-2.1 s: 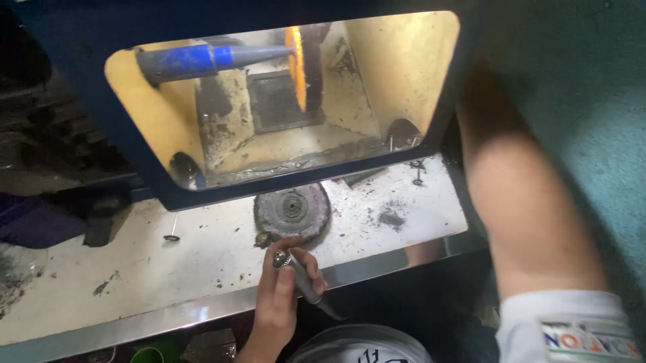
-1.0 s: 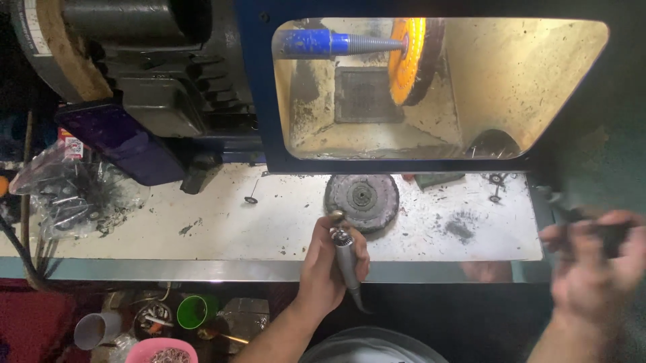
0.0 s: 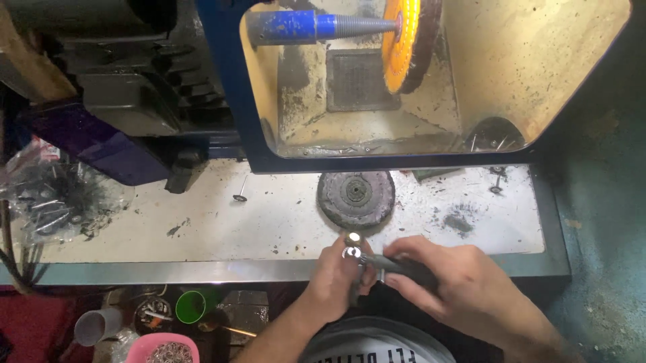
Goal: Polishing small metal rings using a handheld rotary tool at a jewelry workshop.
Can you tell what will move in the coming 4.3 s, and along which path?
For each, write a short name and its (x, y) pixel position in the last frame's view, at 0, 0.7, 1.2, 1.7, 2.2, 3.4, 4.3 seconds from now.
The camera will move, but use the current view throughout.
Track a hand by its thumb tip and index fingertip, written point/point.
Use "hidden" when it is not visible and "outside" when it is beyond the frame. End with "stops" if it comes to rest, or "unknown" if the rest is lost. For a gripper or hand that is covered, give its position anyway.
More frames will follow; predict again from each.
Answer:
grey rotary tool handpiece: (354, 268) (360, 256) (361, 260) (354, 264) (435, 254) (397, 273) (388, 273)
black-handled chuck key: (400, 267) (416, 263) (405, 256) (472, 221) stops
small brass wheel brush bit: (352, 239) (360, 229) (366, 232) (347, 233) (253, 190) (229, 169) (229, 169)
small dark wheel brush bit: (239, 197) (239, 197) (239, 197) (239, 197) hidden (340, 249) hidden
left hand: (358, 258)/(372, 263) (366, 244)/(375, 267) (371, 246)/(378, 261) (347, 248)/(373, 248) (247, 201)/(253, 201) (338, 237)/(344, 247) (361, 236)/(354, 239)
right hand: (394, 284)/(396, 256) (442, 274)/(423, 255) (429, 274)/(410, 265) (466, 244)/(472, 230) (422, 275)/(431, 239) (391, 290)/(390, 254) (385, 291)/(383, 253)

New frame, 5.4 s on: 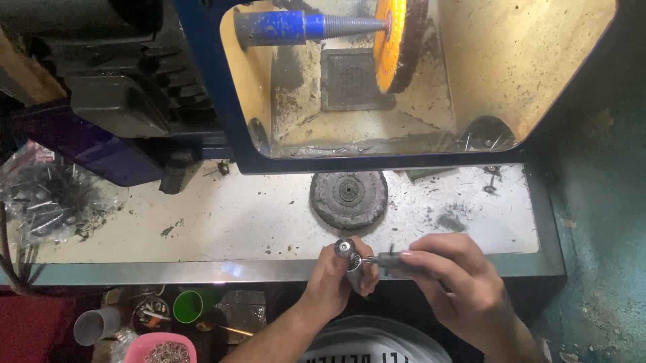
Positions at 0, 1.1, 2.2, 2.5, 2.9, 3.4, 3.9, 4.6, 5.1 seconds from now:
black-handled chuck key: (404, 261) (407, 271) (464, 208) stops
small dark wheel brush bit: (344, 247) (356, 262) (356, 259) stops
small dark wheel brush bit: hidden hidden hidden (483, 187) (484, 232) (447, 186) stops
small dark wheel brush bit: hidden hidden hidden hidden hidden hidden hidden (494, 177) (427, 183)
left hand: (343, 248)/(368, 271) (361, 263)/(375, 292) (369, 264)/(376, 287) stops
right hand: (415, 268)/(408, 254) (420, 280)/(410, 269) (471, 138)/(467, 134) (488, 200)/(495, 197) (496, 242)/(497, 247) (466, 185)/(473, 198) (482, 144)/(521, 119) (508, 179)/(510, 182) (467, 178)/(475, 170)

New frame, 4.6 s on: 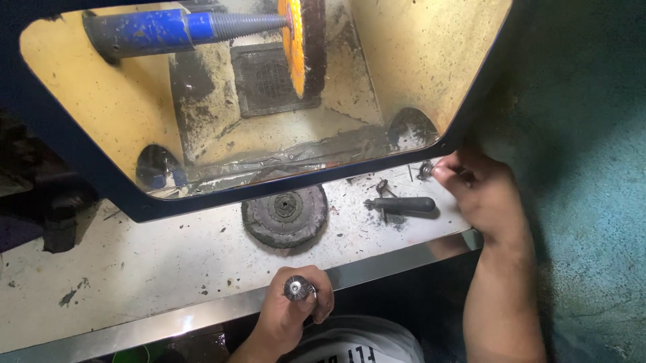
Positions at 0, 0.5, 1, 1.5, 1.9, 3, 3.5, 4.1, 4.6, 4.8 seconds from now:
grey rotary tool handpiece: (306, 294) (306, 295) (307, 294) (306, 294) (313, 310) (332, 316) (335, 310) (337, 312) (311, 293) (313, 294)
black-handled chuck key: (404, 205) (404, 205) (404, 205) (404, 205) (404, 205) (404, 205) (404, 205) (404, 205) (401, 211) (400, 226)
small dark wheel brush bit: (296, 287) (297, 287) (297, 288) (297, 287) (310, 308) hidden hidden hidden hidden hidden
small dark wheel brush bit: (426, 169) (365, 185) stops
small dark wheel brush bit: hidden hidden (414, 186) (406, 196) (397, 187) (403, 178) (360, 309) (346, 313) (307, 282) (308, 283)
left hand: (312, 292)/(327, 308) (314, 293)/(327, 307) (313, 292)/(328, 308) (313, 293)/(327, 307) (336, 314)/(332, 322) (376, 322)/(343, 322) (364, 313)/(350, 315) (371, 325)/(352, 320) (309, 290)/(331, 306) (309, 287)/(332, 305)
right hand: (438, 169)/(440, 171) (402, 173)/(408, 163) (417, 190)/(419, 188) (416, 197)/(415, 196) (378, 263)/(376, 233) (407, 180)/(413, 179) (370, 298)/(386, 274) (349, 310)/(360, 284) (399, 224)/(402, 202) (393, 238)/(398, 219)

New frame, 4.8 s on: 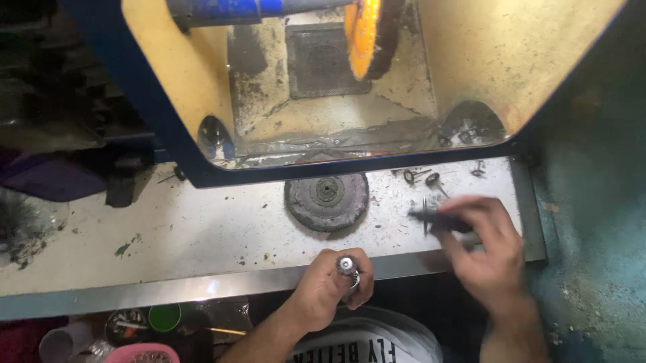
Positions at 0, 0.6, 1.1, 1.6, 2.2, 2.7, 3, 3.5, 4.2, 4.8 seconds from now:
grey rotary tool handpiece: (349, 276) (349, 283) (349, 274) (365, 277) (373, 277) (376, 281) (330, 292) (317, 344) (273, 315) (274, 315)
black-handled chuck key: (446, 220) (392, 278) (400, 279) (406, 275) (422, 292) (432, 279) (417, 229) (394, 249) hidden hidden
small dark wheel brush bit: (346, 264) (345, 272) (356, 267) (383, 269) (399, 274) (407, 274) (308, 250) hidden hidden hidden
left hand: (348, 269)/(366, 291) (347, 275)/(366, 297) (357, 274)/(363, 297) (383, 272)/(370, 289) (393, 276)/(385, 285) (397, 280)/(389, 284) (325, 269)/(350, 273) (300, 360)/(311, 334) outside outside
right hand: (435, 232)/(443, 213) (400, 288)/(402, 270) (400, 301)/(412, 271) (410, 286)/(405, 263) (399, 281)/(408, 261) (412, 280)/(419, 270) (423, 227)/(423, 203) (351, 347)/(344, 318) (300, 323)/(286, 307) (310, 320)/(296, 308)

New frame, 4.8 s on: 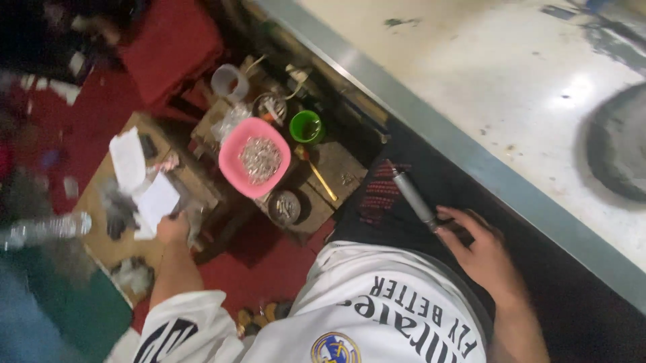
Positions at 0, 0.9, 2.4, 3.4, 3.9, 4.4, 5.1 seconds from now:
white paper work slip: (157, 201) (161, 191) (132, 173) outside outside (554, 92) (487, 76)
translucent plastic container: (180, 200) (179, 192) (156, 169) outside outside outside outside
left hand: (185, 210)/(173, 215) (177, 204)/(163, 205) (153, 201)/(144, 199) (627, 203)/(634, 218) outside (499, 80)/(502, 68) (447, 38)/(427, 31)
right hand: (441, 232)/(438, 212) (438, 228)/(434, 210) (442, 234)/(441, 210) outside outside outside outside

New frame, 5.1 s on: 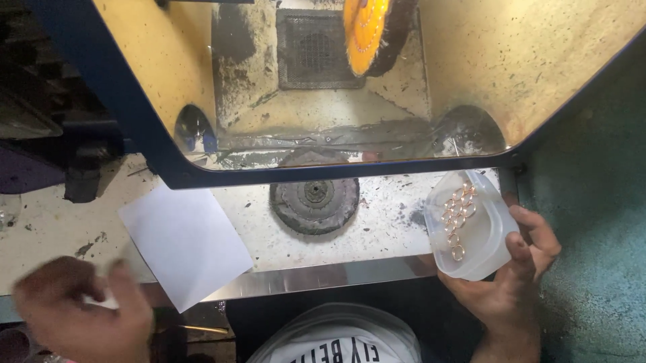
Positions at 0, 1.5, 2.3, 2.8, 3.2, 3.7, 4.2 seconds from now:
black-handled chuck key: (486, 200) (486, 200) (486, 200) (486, 200) (486, 200) (495, 207) (489, 183)
white paper work slip: (186, 242) (196, 268) (139, 285) (82, 271) (48, 262) (17, 255) (17, 255)
translucent plastic container: (470, 226) hidden (202, 268) (169, 262) (141, 257) (101, 249) (101, 249)
bunch of small copper-coloured rings: (458, 216) (409, 188) stops
left hand: (121, 257)/(97, 270) (181, 317)/(187, 298) (113, 314)/(24, 276) unknown

